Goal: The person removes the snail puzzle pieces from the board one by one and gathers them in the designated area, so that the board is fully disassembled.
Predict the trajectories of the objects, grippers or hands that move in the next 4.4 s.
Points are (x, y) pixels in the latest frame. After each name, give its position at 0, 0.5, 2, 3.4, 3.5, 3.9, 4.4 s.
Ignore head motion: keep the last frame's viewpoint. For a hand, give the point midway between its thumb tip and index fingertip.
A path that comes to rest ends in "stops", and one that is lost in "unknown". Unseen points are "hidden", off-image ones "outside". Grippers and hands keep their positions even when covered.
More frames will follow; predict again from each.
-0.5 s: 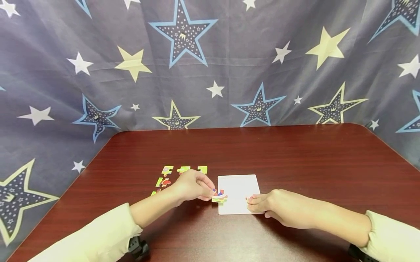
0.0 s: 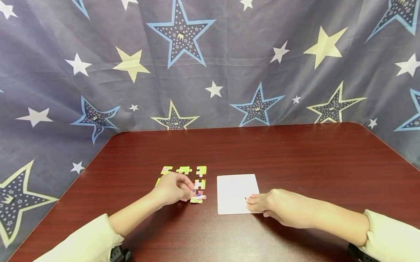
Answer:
red, blue and green puzzle piece: (198, 196) (182, 197) (177, 199) stops
left hand: (188, 193) (173, 192) (169, 200) (235, 197) stops
right hand: (251, 209) (250, 209) (251, 209) (251, 210) (252, 211) (252, 212) (260, 212)

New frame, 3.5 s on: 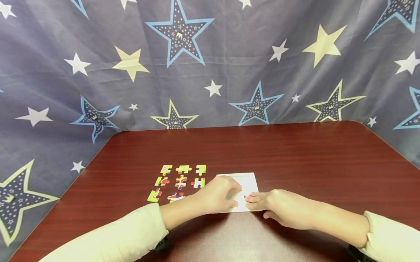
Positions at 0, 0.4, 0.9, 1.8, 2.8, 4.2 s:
yellow-green and pink corner puzzle piece: (249, 200) (249, 200) (249, 200) (254, 201) (251, 200) (201, 200)
left hand: (235, 196) (234, 197) (236, 196) (247, 201) (242, 196) (198, 192)
right hand: (251, 209) (251, 210) (259, 210) (259, 211) (256, 207) (243, 199)

